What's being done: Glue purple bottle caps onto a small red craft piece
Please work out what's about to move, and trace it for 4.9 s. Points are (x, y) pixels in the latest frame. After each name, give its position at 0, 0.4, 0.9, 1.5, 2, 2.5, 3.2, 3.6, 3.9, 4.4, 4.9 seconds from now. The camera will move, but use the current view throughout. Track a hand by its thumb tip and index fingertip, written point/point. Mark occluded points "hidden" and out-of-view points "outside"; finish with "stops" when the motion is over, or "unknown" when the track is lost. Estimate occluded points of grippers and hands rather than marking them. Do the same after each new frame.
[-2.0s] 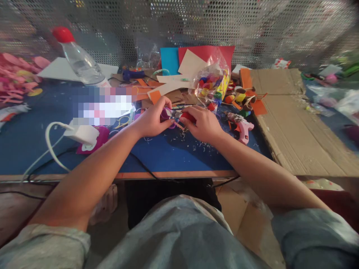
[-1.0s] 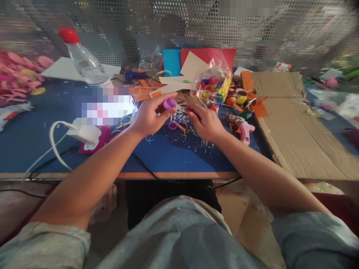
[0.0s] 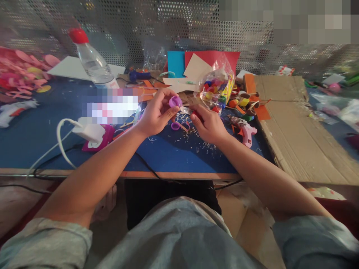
purple bottle cap: (176, 102) (176, 102) (173, 107) (174, 110) (174, 110) (175, 110) (176, 111) (175, 113) (175, 114) stops
red utility knife: (192, 112) (192, 113) (191, 118) (191, 117) (190, 117) (191, 116) (191, 116) (191, 117) stops
left hand: (180, 110)/(179, 97) (182, 111)/(179, 97) (187, 121)/(181, 102) (187, 121)/(180, 105) (186, 121)/(177, 109) (186, 121)/(178, 102) (186, 118)/(181, 110) (184, 119)/(180, 113) (185, 119)/(180, 114) (186, 121)/(180, 115) (186, 121)/(178, 119)
right hand: (189, 115)/(186, 111) (189, 115)/(186, 112) (184, 119)/(185, 117) (184, 120)/(185, 118) (184, 121)/(185, 117) (185, 119)/(185, 116) (184, 119)/(185, 117) (183, 120)/(185, 119) (183, 121)/(185, 120) (183, 122)/(185, 121) (182, 123)/(184, 123)

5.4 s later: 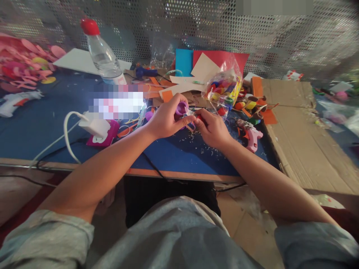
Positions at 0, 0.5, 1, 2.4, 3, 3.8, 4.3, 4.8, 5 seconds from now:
purple bottle cap: (181, 110) (181, 106) (188, 118) (191, 115) (190, 116) stops
red utility knife: (199, 117) (200, 117) (208, 117) (210, 117) (210, 115) (209, 118) (207, 119) stops
left hand: (197, 120)/(188, 108) (190, 116)/(187, 108) (196, 129)/(190, 120) (198, 123)/(192, 121) (198, 123)/(192, 121) (198, 123)/(191, 121) (197, 125)/(191, 124) stops
right hand: (192, 119)/(193, 119) (190, 121)/(194, 118) (196, 117)/(198, 121) (197, 114)/(199, 118) (198, 113)/(200, 118) (194, 117)/(197, 117) (196, 119)/(196, 120) (194, 117)/(197, 120) (194, 116)/(197, 120)

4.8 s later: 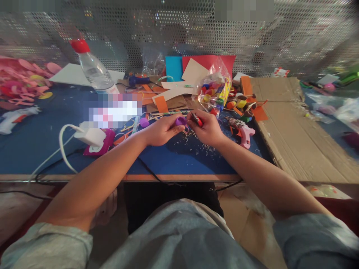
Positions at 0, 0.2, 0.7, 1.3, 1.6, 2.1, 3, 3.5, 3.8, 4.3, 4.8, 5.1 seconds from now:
purple bottle cap: (180, 122) (180, 121) (180, 121) (177, 110) (175, 105) (180, 109) (178, 109) (183, 116) stops
left hand: (187, 128)/(183, 128) (187, 127)/(183, 127) (186, 127)/(182, 128) (183, 115)/(180, 108) (179, 109)/(177, 103) (185, 118)/(184, 106) (182, 115)/(185, 109) (187, 122)/(189, 112) (186, 121)/(188, 110) (186, 122)/(190, 111) (186, 123)/(192, 110) (189, 126)/(189, 109)
right hand: (186, 120)/(189, 123) (186, 119)/(189, 123) (185, 120)/(189, 122) (191, 116)/(190, 111) (187, 120)/(188, 120) (188, 121)/(189, 122) (192, 122)/(189, 119) (196, 126)/(188, 120) (198, 125)/(189, 118) (198, 124)/(190, 117) (197, 125)/(189, 118) (195, 125)/(188, 119)

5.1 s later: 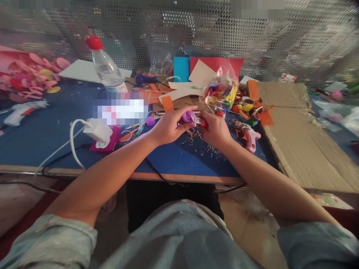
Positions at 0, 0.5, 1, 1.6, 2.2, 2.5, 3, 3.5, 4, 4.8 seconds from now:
purple bottle cap: (189, 117) (188, 118) (187, 117) (188, 119) (189, 119) (189, 119) (188, 122) (188, 122) (188, 123) (182, 111)
left hand: (196, 127)/(197, 110) (191, 125)/(189, 121) (191, 123)/(188, 119) (190, 125)/(188, 120) (191, 126)/(187, 120) (191, 125)/(188, 120) (192, 129)/(189, 124) (192, 130)/(190, 126) (193, 130)/(191, 127) (189, 118)/(187, 112)

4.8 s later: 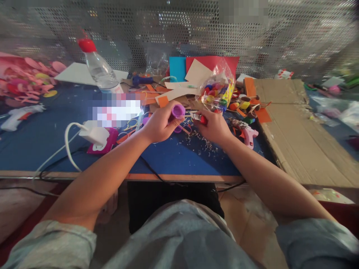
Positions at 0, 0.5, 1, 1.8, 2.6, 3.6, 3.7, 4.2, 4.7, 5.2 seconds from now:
purple bottle cap: (178, 111) (179, 111) (186, 122) (192, 120) (190, 121) (188, 119) stops
red utility knife: (202, 119) (197, 118) (200, 121) (208, 120) (202, 124) (201, 124) (201, 124) (198, 129) stops
left hand: (185, 118)/(183, 112) (180, 117)/(183, 103) (184, 126)/(195, 121) (194, 127)/(197, 113) (191, 123)/(194, 120) (190, 122)/(192, 119) (190, 120)/(192, 118) (188, 118)/(189, 122) (193, 129)/(193, 120) (192, 128)/(190, 118)
right hand: (196, 122)/(194, 118) (194, 122)/(190, 112) (190, 123)/(191, 122) (196, 119)/(200, 122) (192, 126)/(201, 126) (192, 125)/(201, 132) (192, 125)/(201, 131) (191, 129)/(199, 133) (192, 128)/(201, 132) (191, 129)/(197, 135)

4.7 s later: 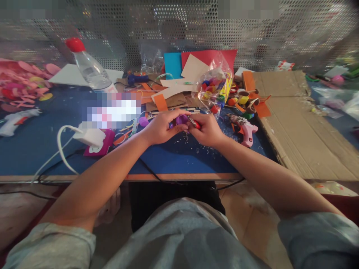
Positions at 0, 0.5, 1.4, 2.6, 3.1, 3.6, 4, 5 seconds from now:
purple bottle cap: (182, 120) (181, 118) (181, 124) (181, 120) (171, 104) (175, 109) (178, 111) (177, 116)
red utility knife: (196, 124) (195, 126) (196, 135) (199, 125) (197, 118) (194, 119) (195, 120) (193, 123)
left hand: (188, 128)/(189, 118) (187, 127)/(186, 116) (185, 124)/(184, 132) (187, 127)/(185, 126) (174, 107)/(178, 104) (182, 118)/(179, 108) (184, 120)/(185, 107) (182, 125)/(183, 113)
right hand: (188, 126)/(198, 130) (187, 127)/(193, 133) (187, 137)/(192, 141) (185, 126)/(192, 136) (184, 120)/(191, 124) (185, 124)/(187, 125) (185, 123)/(187, 125) (180, 130)/(185, 125)

